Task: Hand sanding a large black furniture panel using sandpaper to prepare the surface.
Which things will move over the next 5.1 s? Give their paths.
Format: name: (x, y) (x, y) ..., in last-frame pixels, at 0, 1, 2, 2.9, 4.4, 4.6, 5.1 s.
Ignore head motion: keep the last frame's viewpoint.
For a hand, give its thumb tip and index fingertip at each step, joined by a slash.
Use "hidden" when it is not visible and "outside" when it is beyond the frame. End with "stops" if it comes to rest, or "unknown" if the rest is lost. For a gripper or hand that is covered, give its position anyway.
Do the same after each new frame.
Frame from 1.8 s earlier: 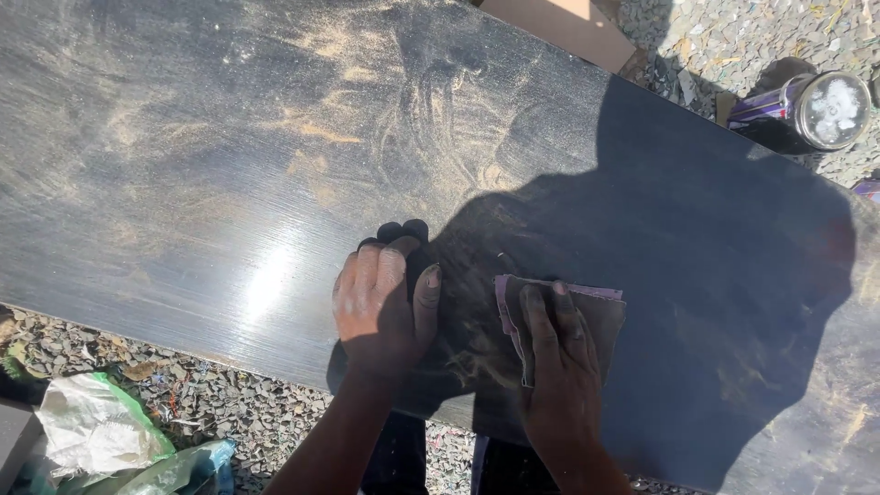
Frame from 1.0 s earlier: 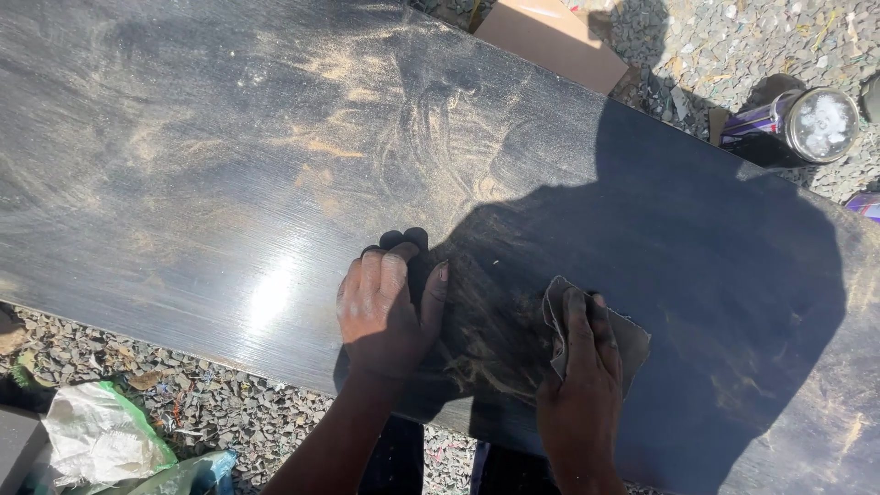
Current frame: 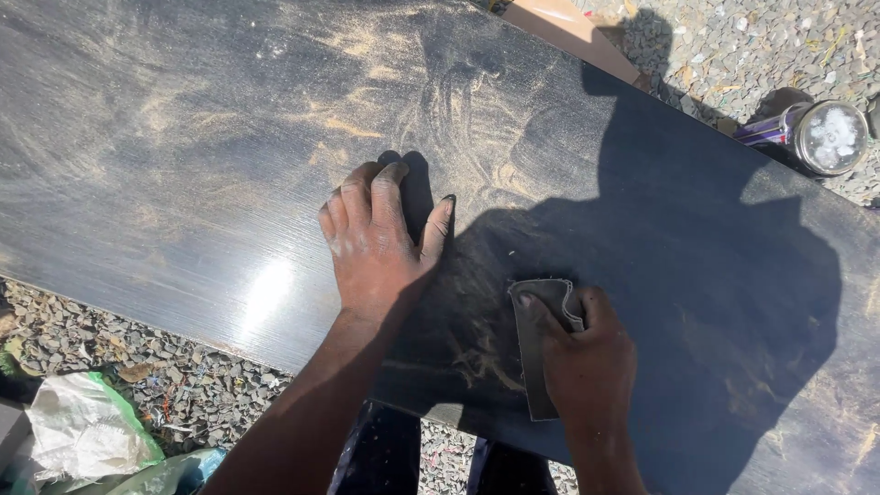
folded grey and purple sandpaper: (545, 337) (524, 289) (524, 298) (624, 279) (457, 76) (377, 30) outside
left hand: (450, 206)/(402, 174) (445, 204)/(415, 162) (443, 197)/(414, 159) (429, 198)/(414, 161) (245, 94)/(201, 45) stops
right hand: (527, 298)/(561, 322) (516, 249)/(518, 266) (517, 263)/(520, 286) (604, 316)/(643, 255) (374, 71)/(431, 6) (325, 61)/outside outside

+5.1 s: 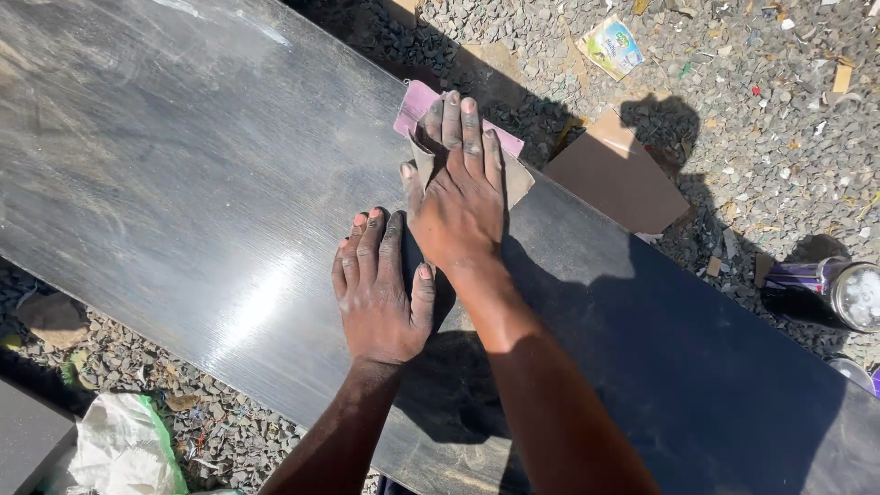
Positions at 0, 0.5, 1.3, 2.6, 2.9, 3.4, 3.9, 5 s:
folded grey and purple sandpaper: (461, 151) (485, 256) (553, 416) (459, 262) (554, 318) (528, 332) (515, 327) (485, 204)
left hand: (428, 264)/(397, 214) (415, 264)/(401, 215) (369, 350)/(339, 313) (379, 343)/(346, 310) (378, 342)/(347, 311) (379, 343)/(347, 310) (375, 327)/(344, 319) (358, 292)/(324, 267)
right hand: (419, 167)/(447, 112) (453, 276)/(487, 233) (499, 451)/(504, 380) (469, 272)/(474, 228) (575, 301)/(576, 278) (521, 318)/(551, 296) (498, 347)/(504, 320) (468, 209)/(476, 180)

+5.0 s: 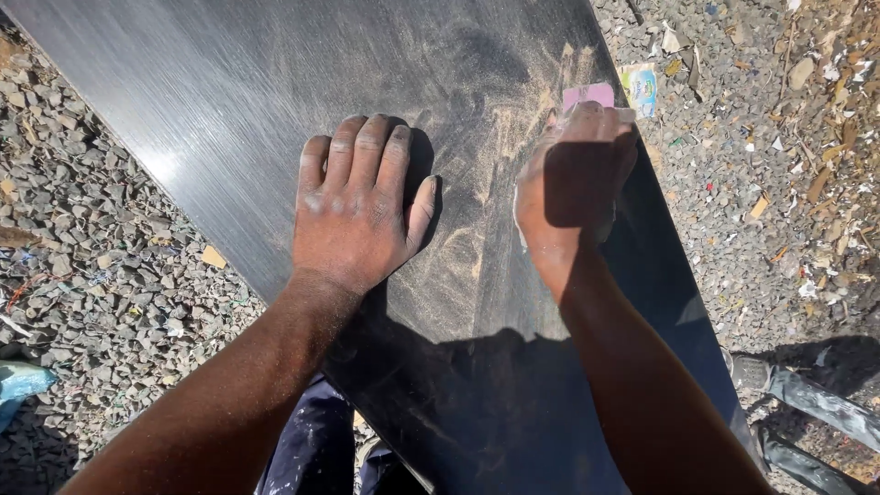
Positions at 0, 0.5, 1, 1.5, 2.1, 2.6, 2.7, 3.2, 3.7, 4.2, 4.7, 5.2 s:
folded grey and purple sandpaper: (580, 151) (581, 196) (555, 251) (577, 148) (564, 153) (498, 133) (540, 215) (400, 330) outside outside outside (487, 443)
left hand: (438, 177)/(404, 129) (441, 178)/(396, 127) (447, 181)/(394, 128) (446, 175)/(398, 127) (432, 172)/(398, 128) (412, 168)/(400, 122) (402, 181)/(396, 124) (384, 185)/(392, 152) (380, 415)/(363, 421) (472, 483)/(460, 422) (416, 467)/(440, 416) (400, 441)/(415, 387)
right hand: (555, 149)/(587, 120) (552, 193)/(571, 175) (531, 218)/(548, 208) (522, 125)/(578, 94) (502, 167)/(554, 125) (454, 112)/(512, 70) (497, 206)/(521, 170) (358, 301)/(415, 255) outside outside outside/(567, 493) (427, 428)/(478, 387)

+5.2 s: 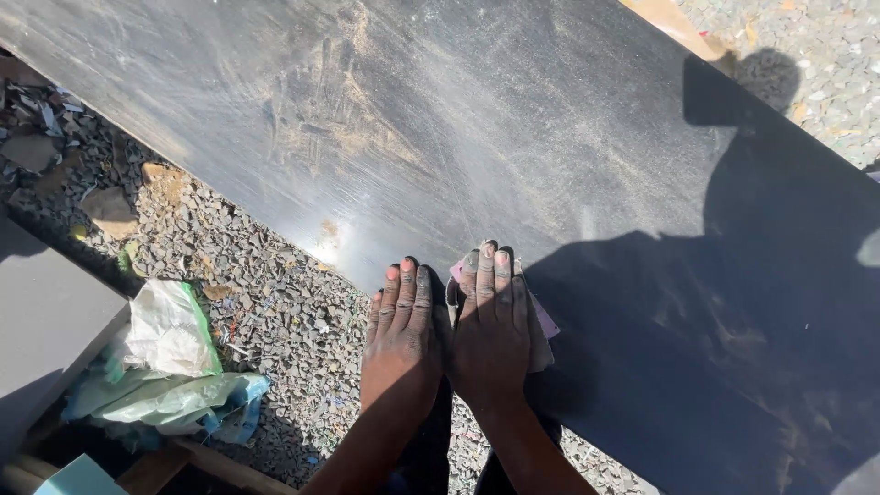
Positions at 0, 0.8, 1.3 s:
folded grey and purple sandpaper: (502, 305) (694, 440) outside
left hand: (427, 324)/(424, 275) (626, 428)/(671, 403) outside
right hand: (438, 303)/(474, 255) (649, 420)/(713, 413) outside

